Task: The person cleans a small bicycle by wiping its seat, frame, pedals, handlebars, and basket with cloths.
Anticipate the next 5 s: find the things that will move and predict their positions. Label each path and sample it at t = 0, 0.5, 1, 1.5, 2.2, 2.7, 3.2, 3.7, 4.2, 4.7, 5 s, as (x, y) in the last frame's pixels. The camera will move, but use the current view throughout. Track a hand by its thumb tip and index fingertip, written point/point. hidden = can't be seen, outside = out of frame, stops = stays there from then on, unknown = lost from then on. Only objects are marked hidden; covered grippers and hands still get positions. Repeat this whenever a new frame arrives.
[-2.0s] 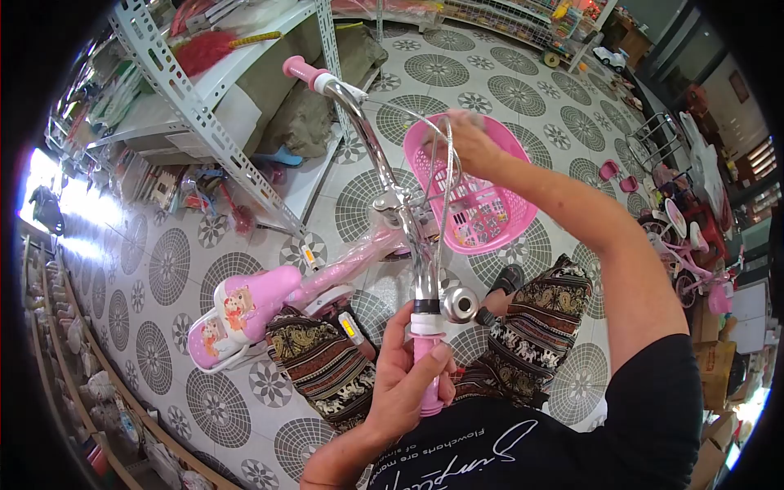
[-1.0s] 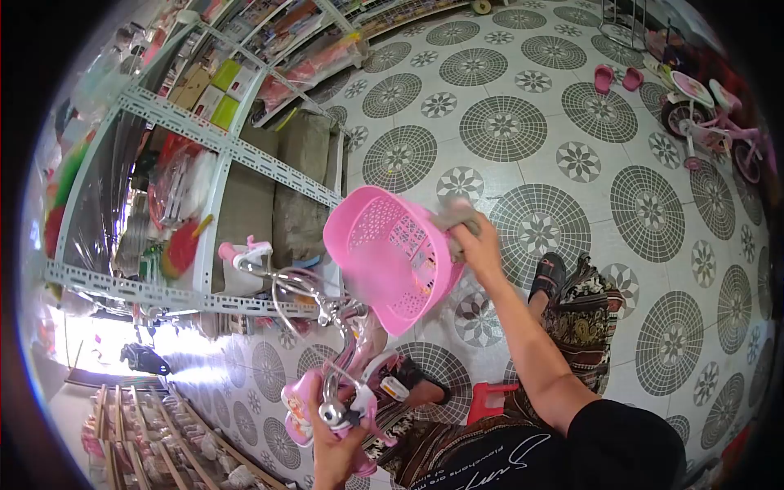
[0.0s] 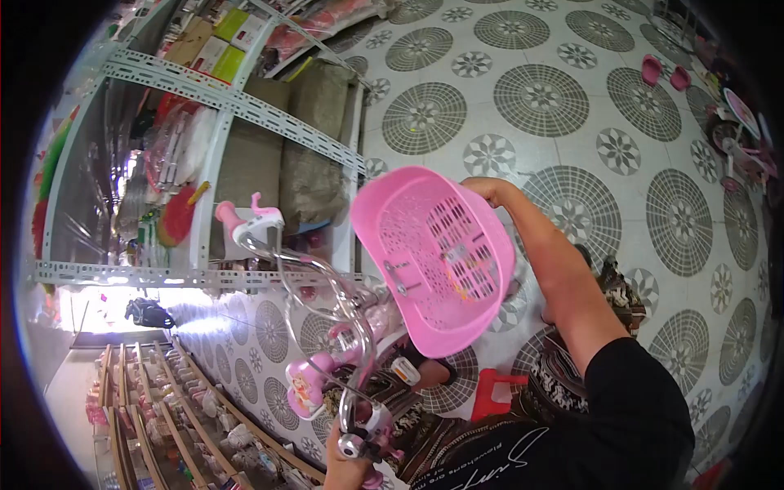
pink child's bicycle with basket: (374, 328) (412, 352) (446, 355) (455, 296) (459, 275) (465, 293) (419, 327) (378, 303) (375, 301) (381, 293) (384, 295)
grey-brown wiping cloth: (471, 193) (514, 219) (429, 281) (441, 258) (492, 233) (474, 211) (421, 296) (409, 305) (423, 296) (410, 301) (416, 307)
left hand: (381, 438)/(358, 411) (399, 426)/(387, 384) (396, 411)/(403, 377) (389, 407)/(369, 357) (391, 391)/(368, 334) (386, 395)/(392, 333) (316, 369)/(369, 328) (380, 304)/(360, 284) (383, 279)/(373, 250) (386, 289)/(381, 277) (386, 286)/(381, 281)
right hand: (445, 197)/(444, 205) (503, 237)/(510, 227) (433, 291)/(445, 268) (442, 248)/(440, 231) (495, 238)/(498, 231) (448, 230)/(457, 210) (429, 310)/(420, 300) (420, 300)/(423, 275) (433, 292)/(438, 264) (416, 274)/(411, 247) (429, 305)/(424, 268)

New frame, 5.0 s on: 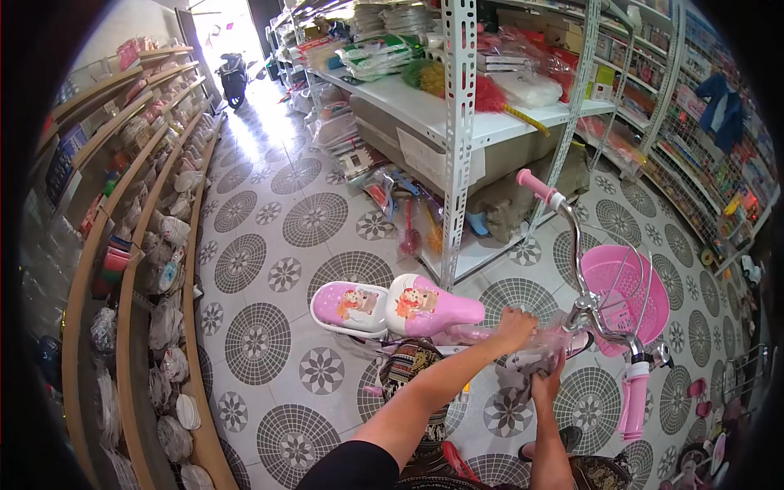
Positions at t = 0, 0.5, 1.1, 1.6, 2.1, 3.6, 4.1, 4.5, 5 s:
pink child's bicycle with basket: (521, 336) (528, 340) (540, 331) (533, 321) (529, 333) (552, 338) (561, 332) (533, 336) (533, 336)
grey-brown wiping cloth: (527, 365) (523, 374) (574, 395) (565, 348) (573, 334) (576, 170) (571, 244) (560, 337) (584, 370)
left hand: (533, 333)/(531, 326) (532, 335)/(529, 329) (573, 320)/(576, 306) (570, 305)/(573, 305) (579, 298)/(583, 306) (580, 204)/(568, 190) (570, 233)/(567, 231) (566, 330)/(564, 328) (544, 374)/(531, 360)
right hand: (539, 373)/(565, 352) (539, 373)/(559, 355) (587, 386)/(606, 379) (554, 355)/(584, 334) (562, 352)/(586, 334) (646, 391)/(662, 359) (659, 375)/(671, 348) (634, 401)/(644, 389) (578, 372)/(588, 365)

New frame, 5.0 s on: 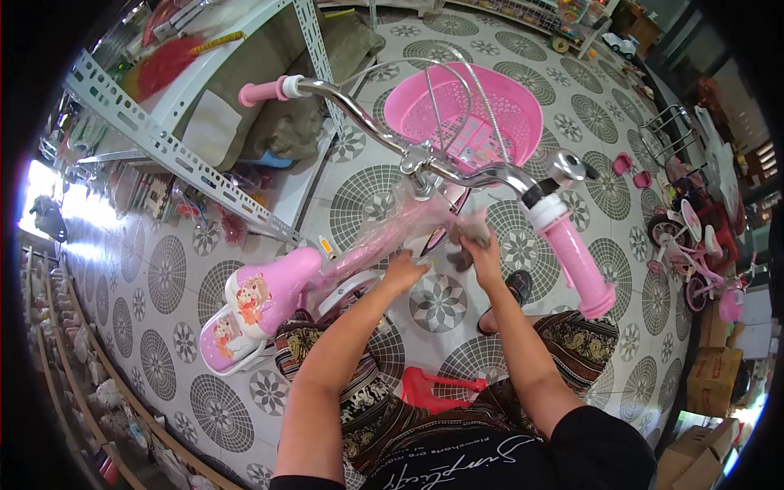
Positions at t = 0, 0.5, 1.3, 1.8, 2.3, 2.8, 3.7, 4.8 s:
pink child's bicycle with basket: (386, 236) (386, 236) (386, 236) (386, 236) (386, 236) (386, 236) (363, 265) (381, 238)
grey-brown wiping cloth: (470, 233) (428, 243) (410, 258) (412, 250) (440, 317) (426, 338) (259, 306) (337, 317)
left hand: (431, 262)/(410, 253) (407, 237)/(413, 242) (388, 252)/(406, 254) (404, 250)/(406, 246) (433, 273)/(410, 250) (419, 316)/(429, 316) (228, 327)/(218, 314) (265, 284)/(248, 271)
right hand: (464, 240)/(472, 224) (428, 245)/(439, 230) (408, 270)/(400, 253) (422, 267)/(411, 253) (437, 323)/(439, 312) (421, 346)/(425, 314) (260, 319)/(249, 286) (345, 336)/(330, 324)

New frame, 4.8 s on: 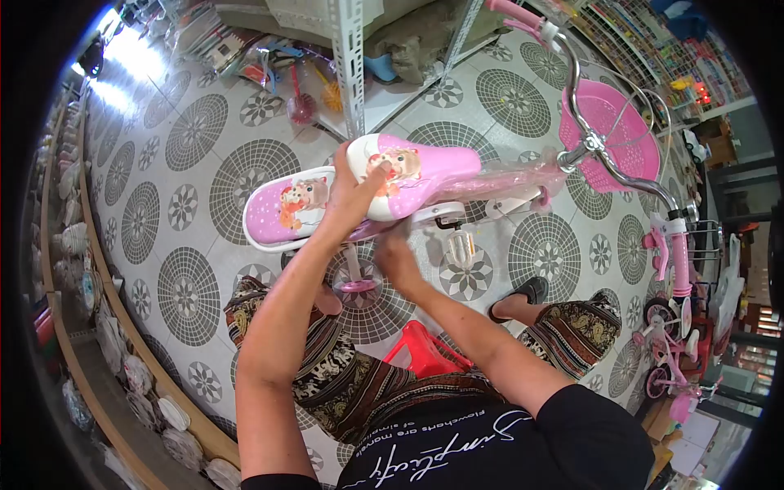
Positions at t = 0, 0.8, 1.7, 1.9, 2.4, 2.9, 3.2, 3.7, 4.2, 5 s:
pink child's bicycle with basket: (496, 184) (500, 187) (493, 188) (495, 187) (490, 187) (489, 185) (495, 188) (491, 186) (480, 185) (474, 180)
grey-brown wiping cloth: (390, 239) (437, 169) (558, 60) (517, 22) (527, 196) (332, 130) (243, 225) (419, 269) (442, 263) (459, 300)
left hand: (387, 162)/(353, 143) (424, 152)/(420, 139) (447, 181)/(442, 151) (437, 169)/(435, 152) (339, 147)/(338, 145) (274, 217)/(244, 198) (234, 210)/(228, 196) (335, 220)/(323, 189) (343, 226)/(328, 188) (390, 306)/(381, 304)
right hand: (387, 261)/(381, 243) (432, 211)/(434, 170) (547, 69)/(562, 54) (510, 46)/(522, 9) (518, 213)/(530, 183) (318, 129)/(337, 129) (240, 238)/(241, 206) (410, 277)/(424, 253) (442, 244)/(441, 239) (456, 282)/(454, 278)

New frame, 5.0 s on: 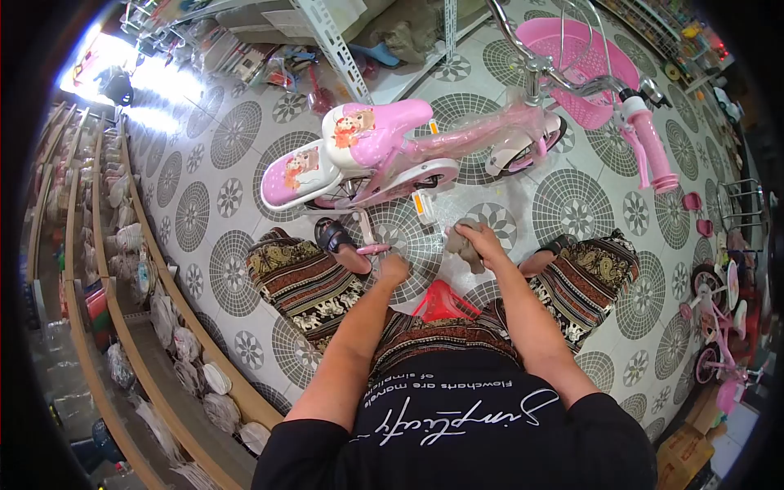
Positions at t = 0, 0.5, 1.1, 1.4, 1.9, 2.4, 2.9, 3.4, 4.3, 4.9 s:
pink child's bicycle with basket: (472, 135) (472, 135) (463, 144) (479, 123) (483, 147) (429, 149) (398, 146) (369, 149) (394, 148) (397, 144)
grey-brown wiping cloth: (464, 245) (597, 183) (603, 220) (568, 244) (629, 270) (592, 187) (562, 111) (536, 138) (511, 67) (464, 116)
left hand: (409, 261)/(402, 261) (421, 205)/(420, 200) (586, 139)/(582, 157) (559, 160)/(551, 177) (472, 191)/(465, 188) (412, 213)/(393, 157) (375, 183)/(356, 145) (317, 150)/(302, 126) (315, 150)/(302, 127) (293, 163)/(283, 150)
right hand: (457, 225)/(460, 225) (629, 184)/(617, 169) (601, 198)/(591, 171) (577, 214)/(562, 191) (655, 263)/(645, 240) (605, 169)/(596, 168) (560, 107)/(550, 104) (536, 130)/(523, 128) (508, 54)/(490, 46) (462, 123)/(463, 106)

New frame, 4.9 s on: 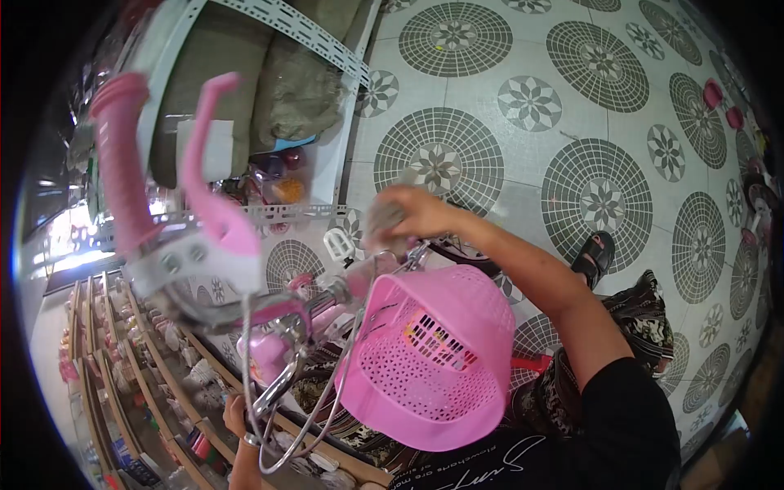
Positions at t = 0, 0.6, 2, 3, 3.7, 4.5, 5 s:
pink child's bicycle with basket: (337, 294) (330, 290) (325, 337) (404, 304) (426, 364) (325, 312) (340, 280)
grey-brown wiping cloth: (385, 220) (455, 202) (508, 207) (448, 238) (518, 187) (396, 308) (421, 282)
left hand: (259, 398)/(244, 395) (260, 402)/(243, 399) (273, 418)/(261, 412) (335, 456)/(302, 429) (318, 489)/(322, 439) (342, 319)/(324, 290) (363, 268)/(339, 237)
right hand: (387, 233)/(376, 207) (447, 210)/(450, 185) (503, 204)/(510, 199) (432, 246)/(448, 213) (531, 175)/(520, 170) (412, 319)/(426, 290) (417, 289)/(422, 265)

